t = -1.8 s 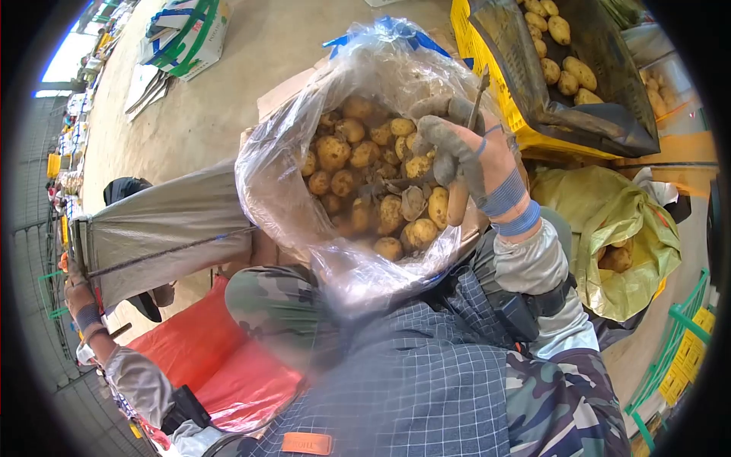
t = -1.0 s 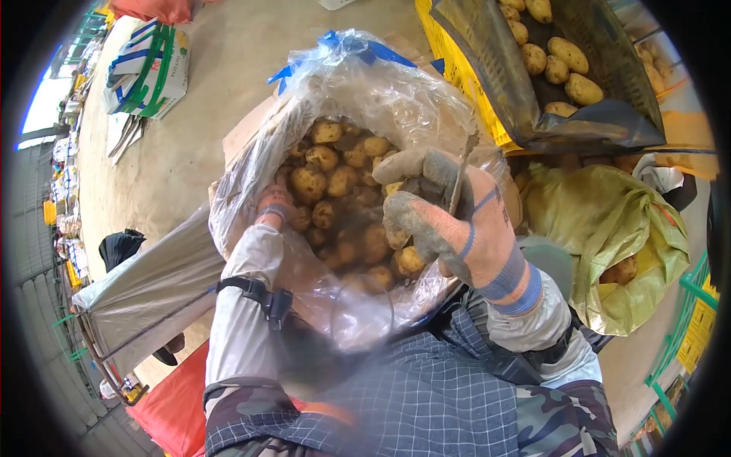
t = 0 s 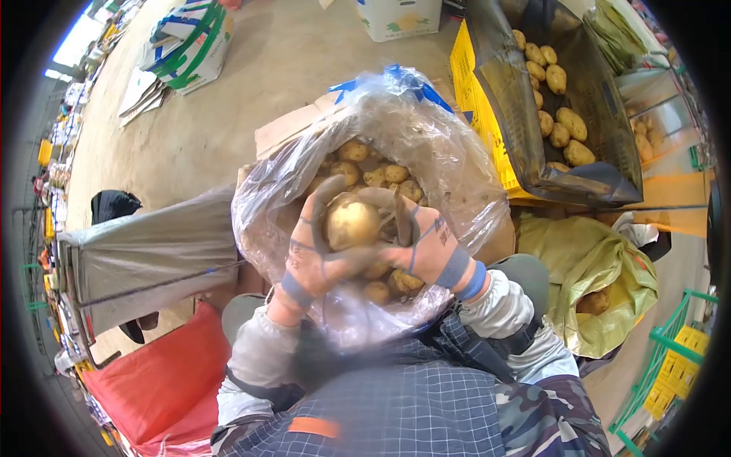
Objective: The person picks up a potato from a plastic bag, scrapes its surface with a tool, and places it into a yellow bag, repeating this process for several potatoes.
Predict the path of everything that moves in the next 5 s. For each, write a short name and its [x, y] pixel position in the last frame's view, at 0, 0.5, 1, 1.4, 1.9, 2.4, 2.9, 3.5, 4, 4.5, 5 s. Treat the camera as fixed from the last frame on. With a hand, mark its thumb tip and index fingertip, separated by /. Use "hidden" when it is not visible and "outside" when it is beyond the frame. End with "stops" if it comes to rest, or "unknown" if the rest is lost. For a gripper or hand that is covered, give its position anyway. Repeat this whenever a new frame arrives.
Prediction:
wooden-handled scraping knife: [403, 226] [414, 249] [418, 231] [411, 220] [417, 250] [415, 214] [421, 221] [419, 220] [417, 223] [426, 235] [414, 230]
oval potato with mud patches: [353, 224] [361, 233] [363, 226] [360, 218] [361, 207] [357, 210] [366, 224] [371, 222] [364, 233] [364, 234] [359, 216]
left hand: [365, 247]/[344, 183] [346, 212]/[353, 197] [324, 209]/[352, 190] [330, 211]/[365, 201] [350, 220]/[362, 197] [357, 248]/[362, 187] [374, 260]/[365, 189] [386, 252]/[368, 187] [377, 273]/[364, 196] [372, 266]/[367, 197] [370, 252]/[356, 182]
right hand: [372, 251]/[366, 195] [373, 259]/[364, 201] [396, 245]/[369, 193] [392, 224]/[394, 187] [387, 255]/[392, 246] [394, 209]/[391, 183] [401, 230]/[403, 191] [396, 218]/[404, 185] [396, 224]/[398, 189] [393, 233]/[398, 207] [391, 232]/[397, 205]

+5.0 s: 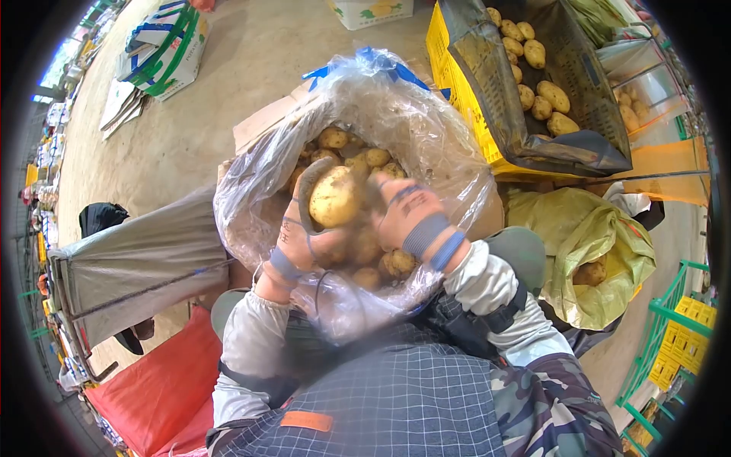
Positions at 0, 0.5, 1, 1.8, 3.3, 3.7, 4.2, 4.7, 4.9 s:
wooden-handled scraping knife: [396, 208] [396, 207] [402, 212] [397, 203] [384, 260] [485, 233] [565, 229] [561, 229] [555, 223]
oval potato with mud patches: [336, 197] [342, 200] [339, 202] [342, 202] [355, 237] [337, 240] [341, 261] [330, 286] [328, 288]
left hand: [350, 232]/[331, 163] [356, 237]/[338, 170] [354, 226]/[338, 179] [361, 229]/[334, 175] [360, 261]/[352, 208] [333, 250]/[335, 211] [346, 288]/[336, 219] [327, 307]/[328, 237] [336, 290]/[329, 248]
right hand: [372, 212]/[377, 184] [372, 209]/[378, 178] [371, 213]/[377, 193] [374, 199]/[378, 169] [360, 221]/[364, 207] [533, 346]/[518, 338] [584, 393]/[581, 375] [585, 398]/[583, 385] [581, 397]/[579, 385]

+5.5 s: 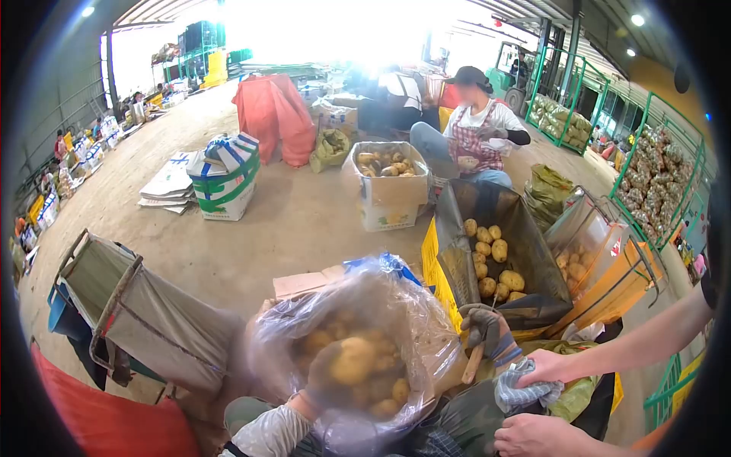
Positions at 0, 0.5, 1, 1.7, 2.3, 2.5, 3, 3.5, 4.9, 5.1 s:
wooden-handled scraping knife: [482, 338] [461, 340] [433, 311] [446, 295] [412, 350] [390, 345] [433, 347] [510, 293] [409, 348] [425, 350]
oval potato with mud patches: [352, 360] [356, 357] [360, 355] [356, 359] [358, 356] [350, 348] [406, 306] [505, 281] hidden hidden
small dirty potato: hidden hidden hidden hidden hidden hidden hidden [391, 359] [379, 344] [396, 340]
left hand: [360, 368]/[355, 342] [368, 370]/[350, 343] [361, 364]/[358, 345] [356, 363]/[352, 343] [345, 352]/[356, 336] [340, 345]/[352, 329] [255, 339]/[259, 324] [103, 373]/[107, 357] [89, 373]/[91, 360] [102, 375]/[98, 364]
right hand: [474, 385]/[470, 379] [450, 338]/[445, 333] [479, 412]/[485, 401] [425, 334]/[427, 324] [384, 363]/[380, 344] [371, 349]/[371, 341] [430, 298]/[413, 301] [518, 269]/[505, 271] [390, 337]/[374, 337] [403, 326]/[402, 338]

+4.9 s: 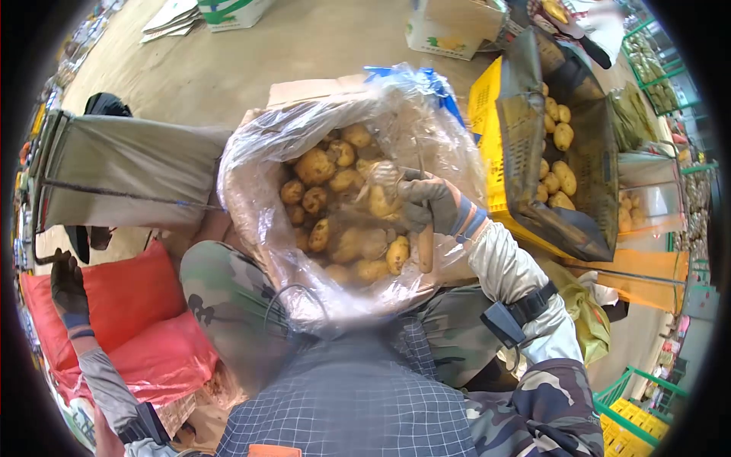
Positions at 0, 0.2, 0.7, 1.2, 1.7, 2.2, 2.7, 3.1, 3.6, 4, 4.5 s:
wooden-handled scraping knife: [425, 223] [447, 229] [428, 234] [407, 217] [422, 210] [407, 228] [409, 229] [443, 243] [437, 241] [435, 258] [429, 235]
small dirty potato: [385, 194] [411, 193] [385, 213] [206, 208] hidden hidden hidden hidden hidden hidden hidden
long yellow potato: hidden hidden hidden hidden hidden hidden hidden hidden [343, 241] [370, 232] [354, 212]
left hand: [58, 270]/[59, 251] [64, 267]/[62, 253] [390, 234]/[376, 169] [150, 219]/[179, 206] unknown
right hand: [401, 196]/[376, 188] [427, 181]/[419, 198] [394, 190]/[382, 189] [407, 221]/[393, 221] [402, 202]/[402, 196] [397, 220]/[393, 207] [403, 236]/[413, 224] [423, 236]/[443, 216] [418, 236]/[437, 214] [395, 249]/[407, 229] [393, 219]/[414, 204]

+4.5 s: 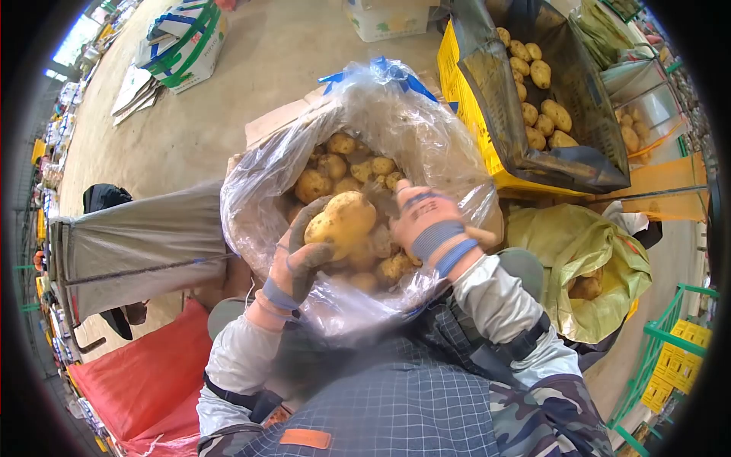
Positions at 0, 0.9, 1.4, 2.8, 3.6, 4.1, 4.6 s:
wooden-handled scraping knife: [428, 221] [430, 215] [405, 208] [413, 256] [463, 220] [544, 221] [550, 241]
long yellow potato: [340, 225] [327, 216] [344, 212] [389, 195] [490, 118] [483, 153] [447, 150]
left hand: [327, 251]/[333, 202] [316, 240]/[320, 192] [339, 248]/[319, 175] [343, 241]/[336, 191] [260, 190]/[261, 168] [370, 260]/[351, 242] [382, 268]/[369, 240]
right hand: [388, 216]/[405, 196] [404, 213]/[406, 195] [379, 223]/[371, 173] [412, 195]/[379, 200] [509, 151]/[457, 140] [581, 177]/[552, 152] [580, 190]/[545, 155]

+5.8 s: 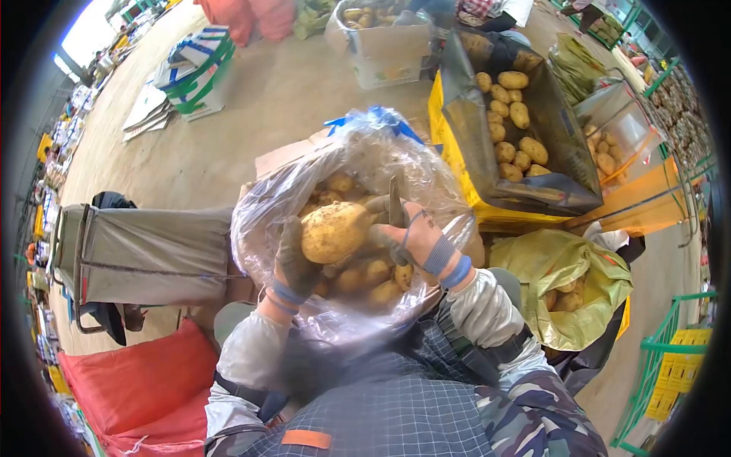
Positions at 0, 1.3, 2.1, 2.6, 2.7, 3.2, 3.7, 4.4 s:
wooden-handled scraping knife: [397, 223] [386, 230] [384, 239] [395, 249] [391, 262] [379, 238] [381, 247] [382, 236]
large plump potato: [336, 232] [334, 245] [333, 251] [330, 250] [329, 248] [329, 251] [324, 252] [319, 241]
left hand: [337, 254]/[320, 216] [325, 252]/[332, 226] [302, 233]/[334, 231] [314, 236]/[328, 228] [315, 230]/[328, 224] [296, 227]/[335, 226] [292, 230]/[327, 226] [282, 221]/[321, 217]
right hand: [376, 230]/[375, 207] [354, 239]/[356, 216] [354, 238]/[351, 234] [363, 263]/[364, 238] [361, 277]/[360, 249] [362, 244]/[366, 226] [363, 251]/[368, 232] [352, 238]/[352, 225]

